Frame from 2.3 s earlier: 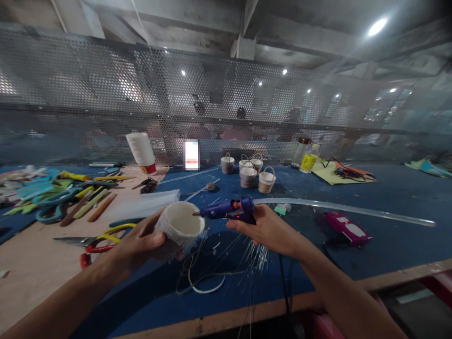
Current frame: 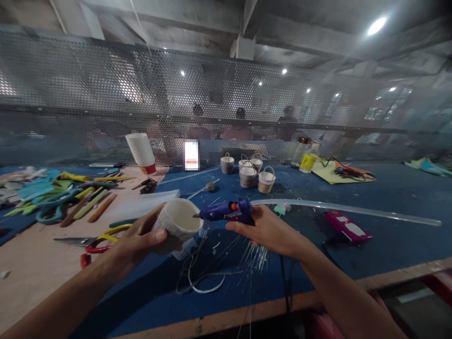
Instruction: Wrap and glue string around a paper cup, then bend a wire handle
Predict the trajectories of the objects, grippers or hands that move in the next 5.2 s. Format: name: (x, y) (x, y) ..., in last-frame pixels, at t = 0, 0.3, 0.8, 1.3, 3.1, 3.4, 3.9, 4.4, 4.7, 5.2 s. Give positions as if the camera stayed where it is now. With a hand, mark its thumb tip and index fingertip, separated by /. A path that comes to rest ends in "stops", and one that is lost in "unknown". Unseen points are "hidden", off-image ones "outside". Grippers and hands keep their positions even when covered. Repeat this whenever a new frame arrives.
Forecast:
blue hot glue gun: (232, 211) (232, 211) (231, 211) (234, 195) (228, 212) (225, 216) stops
left hand: (164, 232)/(183, 210) (164, 230)/(182, 209) (164, 230)/(181, 209) (161, 236)/(180, 209) (172, 252)/(187, 208) (176, 248)/(187, 207) (177, 237)/(186, 205) stops
right hand: (227, 228)/(230, 228) (227, 228)/(231, 228) (226, 230)/(228, 227) (233, 210)/(240, 227) (224, 228)/(230, 226) stops

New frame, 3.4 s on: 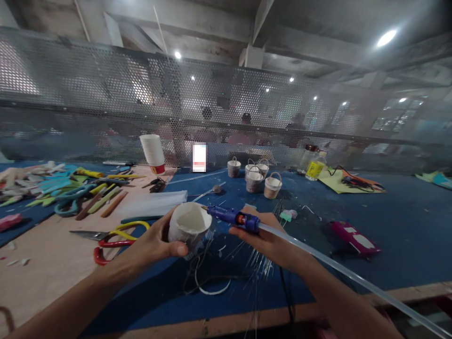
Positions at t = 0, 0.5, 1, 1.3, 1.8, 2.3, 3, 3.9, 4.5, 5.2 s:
blue hot glue gun: (235, 218) (233, 219) (233, 219) (233, 219) (234, 219) (233, 219) (240, 206) (239, 203) (238, 204) (236, 210)
left hand: (188, 247)/(197, 208) (189, 236)/(196, 206) (190, 237)/(196, 206) (190, 238)/(197, 207) (191, 238)/(196, 206) (190, 239)/(196, 206) (182, 233)/(192, 204) (164, 250)/(200, 217) (167, 249)/(199, 216) (184, 245)/(198, 211)
right hand: (233, 232)/(241, 231) (233, 232)/(239, 227) (233, 233)/(238, 229) (233, 231)/(240, 228) (233, 231)/(241, 229) (232, 232)/(241, 230) (236, 222)/(239, 230) (238, 216)/(235, 227) (238, 218)/(236, 230) (234, 229)/(232, 225)

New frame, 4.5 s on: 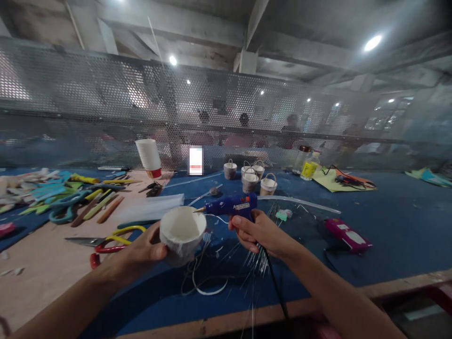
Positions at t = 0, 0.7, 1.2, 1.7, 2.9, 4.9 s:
left hand: (164, 250)/(196, 218) (181, 247)/(194, 213) (178, 245)/(193, 209) (174, 247)/(189, 209) (179, 246)/(191, 209) (181, 242)/(193, 210)
right hand: (233, 218)/(231, 230) (229, 229)/(227, 226) (230, 230)/(229, 228) (228, 228)/(225, 222) (229, 228)/(229, 227) (229, 231)/(232, 231)

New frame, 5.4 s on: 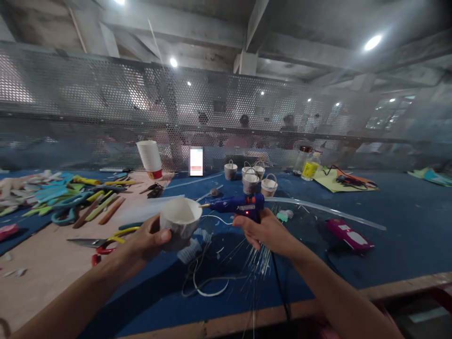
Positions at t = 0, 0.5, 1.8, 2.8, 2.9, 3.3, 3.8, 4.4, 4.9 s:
string-wrapped white paper cup: (180, 222) (183, 232) (181, 222) (179, 223) (176, 220) (178, 218) (183, 224) (185, 227) (186, 229)
blue hot glue gun: (239, 204) (242, 197) (239, 199) (237, 208) (236, 210) (233, 216) (232, 224) stops
left hand: (170, 235)/(188, 213) (181, 254)/(195, 214) (187, 236)/(187, 211) (191, 241)/(173, 207) (191, 237)/(171, 204) (189, 234)/(179, 204) (192, 239)/(183, 208) (193, 242)/(185, 211) (195, 244)/(188, 213)
right hand: (236, 220)/(241, 234) (240, 209)/(236, 219) (236, 210)/(236, 222) (232, 223)/(234, 232) (232, 225)/(235, 233) (228, 233)/(229, 233) (231, 246)/(230, 238) (232, 245)/(232, 238) (233, 242)/(241, 243)

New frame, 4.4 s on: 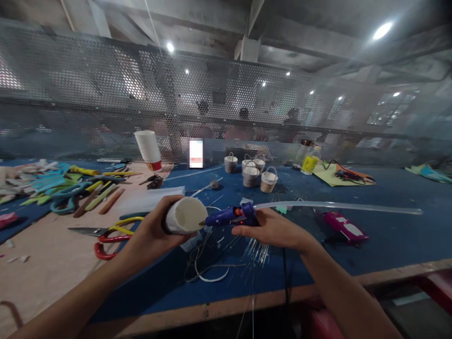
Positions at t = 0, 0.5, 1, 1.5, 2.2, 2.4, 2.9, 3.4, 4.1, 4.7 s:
blue hot glue gun: (233, 216) (233, 216) (234, 216) (234, 216) (233, 214) (234, 214) (234, 214) (235, 214) (242, 197) (236, 205)
right hand: (233, 235)/(232, 228) (234, 231)/(241, 232) (235, 231)/(243, 232) (234, 231)/(246, 232) (234, 230)/(244, 230) (234, 230)/(243, 230) (234, 229)/(243, 230) (233, 230)/(232, 224) (239, 213)/(240, 214) (234, 221)/(234, 217)

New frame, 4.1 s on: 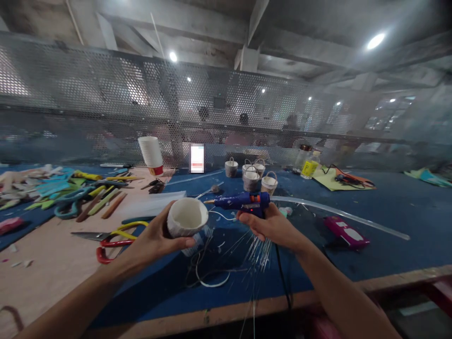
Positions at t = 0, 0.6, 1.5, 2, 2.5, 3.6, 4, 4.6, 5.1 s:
string-wrapped white paper cup: (187, 219) (187, 218) (181, 216) (179, 211) (183, 216) (175, 211) (174, 212) (179, 216) (179, 216)
blue hot glue gun: (242, 202) (237, 209) (246, 199) (269, 187) (246, 206) (237, 219) (236, 219) (233, 222) (233, 221)
left hand: (195, 239)/(191, 206) (195, 233)/(187, 204) (193, 231)/(176, 199) (188, 220)/(182, 201) (189, 230)/(188, 205) (188, 225)/(170, 194) (185, 224)/(171, 194) (184, 225)/(177, 198) (185, 226)/(178, 199)
right hand: (240, 217)/(240, 219) (235, 226)/(235, 221) (242, 214)/(237, 219) (258, 198)/(251, 201) (237, 221)/(237, 216) (232, 234)/(244, 234) stops

